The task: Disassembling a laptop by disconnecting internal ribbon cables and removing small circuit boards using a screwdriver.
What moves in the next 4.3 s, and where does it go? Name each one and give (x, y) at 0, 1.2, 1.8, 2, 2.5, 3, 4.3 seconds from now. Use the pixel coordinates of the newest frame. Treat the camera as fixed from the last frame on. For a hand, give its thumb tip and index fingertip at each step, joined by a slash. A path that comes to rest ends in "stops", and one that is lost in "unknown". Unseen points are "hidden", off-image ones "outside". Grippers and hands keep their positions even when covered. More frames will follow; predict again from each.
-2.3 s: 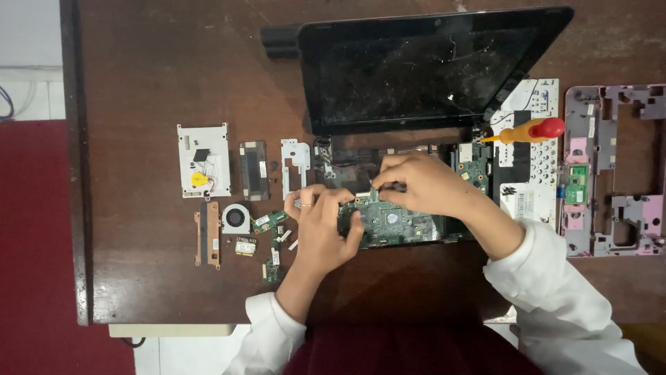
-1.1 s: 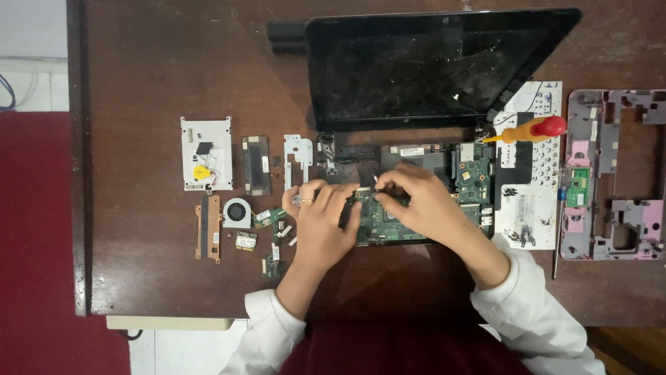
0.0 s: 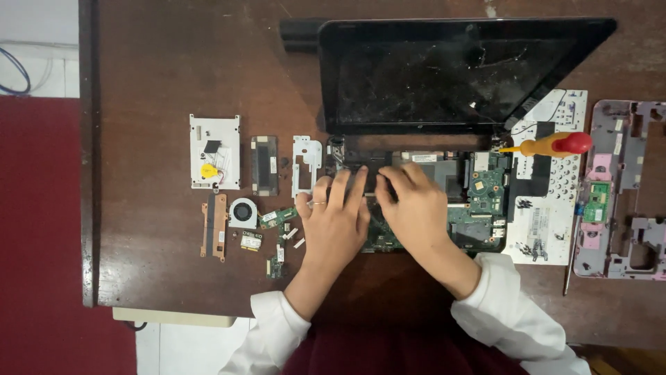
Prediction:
left hand: (360, 198)/(364, 169) (353, 193)/(372, 172) (346, 204)/(373, 172) (355, 195)/(370, 169) (352, 195)/(359, 169) (350, 197)/(362, 167) (364, 195)/(358, 173)
right hand: (380, 176)/(385, 174) (379, 193)/(381, 180) (383, 193)/(378, 187) (380, 193)/(382, 181) (372, 191)/(367, 172) (370, 191)/(369, 169) (395, 192)/(386, 189)

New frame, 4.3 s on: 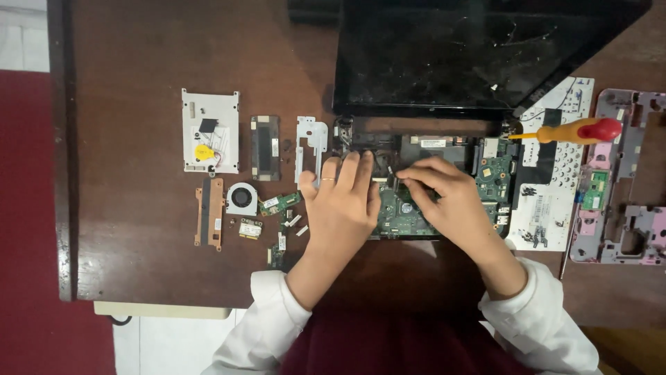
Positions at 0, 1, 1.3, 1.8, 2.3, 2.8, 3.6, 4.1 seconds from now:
left hand: (374, 179)/(369, 156) (369, 184)/(366, 158) (369, 184)/(367, 159) (370, 185)/(367, 160) (369, 185)/(367, 159) (372, 182)/(368, 158) (382, 203)/(398, 181) (403, 239)/(401, 213)
right hand: (407, 176)/(397, 173) (392, 187)/(391, 174) (390, 186)/(393, 176) (391, 184)/(394, 182) (392, 184)/(395, 184) (394, 181)/(390, 179) (454, 238)/(452, 225) (449, 250)/(450, 242)

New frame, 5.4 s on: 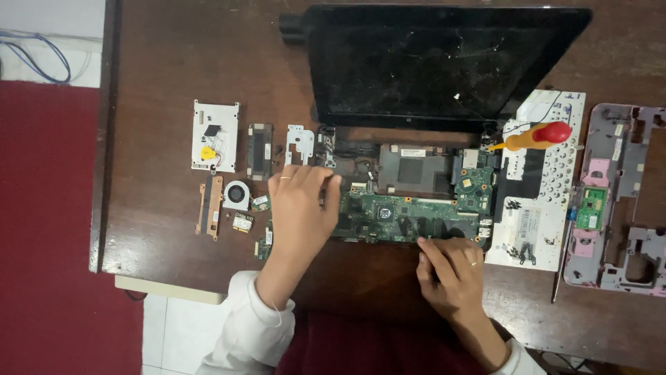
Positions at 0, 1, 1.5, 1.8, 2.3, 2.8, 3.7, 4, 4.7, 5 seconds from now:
left hand: (336, 178)/(332, 180) (333, 180)/(335, 183) (340, 181)/(344, 177) (340, 184)/(348, 181) (328, 190)/(336, 187) (348, 220)/(346, 198) (362, 242)/(340, 210) (354, 239)/(340, 215) (358, 243)/(343, 213) (359, 243)/(343, 213)
right hand: (426, 253)/(420, 240) (391, 187)/(380, 182) (374, 171)/(360, 171) (375, 173)/(365, 176) (382, 180)/(367, 176) (365, 195)/(362, 175) (356, 175)/(347, 161) (352, 176)/(351, 169) (336, 158)/(322, 140) (333, 150)/(324, 141)

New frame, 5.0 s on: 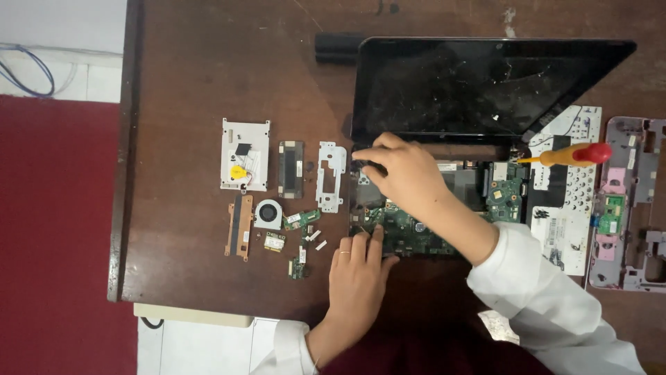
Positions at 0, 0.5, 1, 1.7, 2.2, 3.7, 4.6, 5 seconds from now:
small green circuit board with white label: (302, 219) (302, 219) (302, 219) (302, 219) (302, 219) (367, 222) stops
left hand: (394, 256)/(377, 228) (394, 255)/(376, 227) (346, 262)/(338, 245) (289, 264)/(279, 239) (283, 224)/(286, 215) (341, 233)/(361, 227) (356, 253)/(356, 213) (358, 248)/(361, 210)
right hand: (366, 165)/(355, 156) (375, 184)/(363, 162) (446, 286)/(448, 243) (426, 264)/(423, 247) (425, 262)/(425, 246) (394, 220)/(385, 217) (391, 217)/(386, 216) (389, 215)/(386, 215)

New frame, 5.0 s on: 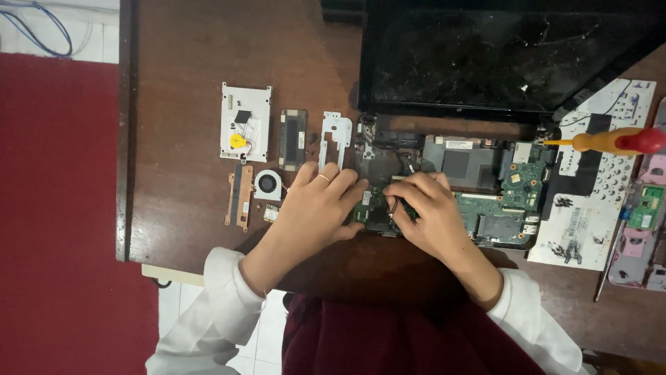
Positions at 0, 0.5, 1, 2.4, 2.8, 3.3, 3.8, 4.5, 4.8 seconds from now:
left hand: (356, 226)/(362, 186) (355, 225)/(361, 183) (355, 225)/(363, 185) (353, 221)/(361, 189) (348, 212)/(355, 200) (355, 214)/(361, 209) (359, 228)/(360, 213) (295, 256)/(280, 237) (288, 243)/(276, 228)
right hand: (390, 194)/(387, 194) (391, 193)/(386, 193) (389, 193)/(385, 193) (390, 194)/(385, 192) (391, 196)/(382, 191) (386, 206)/(374, 196) (431, 240)/(437, 214) (448, 245)/(457, 243) (449, 245)/(458, 244)

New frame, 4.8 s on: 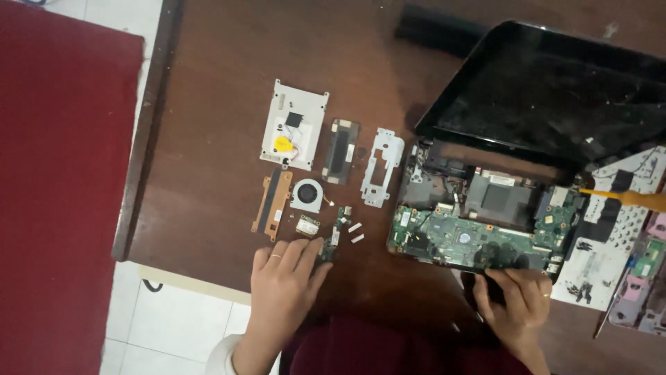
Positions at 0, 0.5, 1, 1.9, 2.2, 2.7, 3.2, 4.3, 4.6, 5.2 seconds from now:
narrow green circuit board with white-ended cable: (334, 235) (334, 235) (356, 219) (449, 255) (511, 204) (491, 223) (483, 216) (485, 230) stops
left hand: (328, 259)/(319, 242) (358, 240)/(345, 223) (364, 237)/(354, 224) (462, 276)/(466, 233) (516, 217)/(518, 208) (504, 235)/(491, 222) (514, 238)/(513, 190) (522, 247)/(524, 207) (519, 249)/(523, 210) (520, 250)/(528, 214)
right hand: (480, 274)/(490, 274) (478, 273)/(489, 273) (480, 273)/(490, 273) (515, 305)/(518, 291) (530, 233)/(539, 213) (548, 216)/(541, 216) (530, 228)/(538, 205) (517, 236)/(506, 229) (513, 237)/(503, 230) (511, 239)/(500, 231)

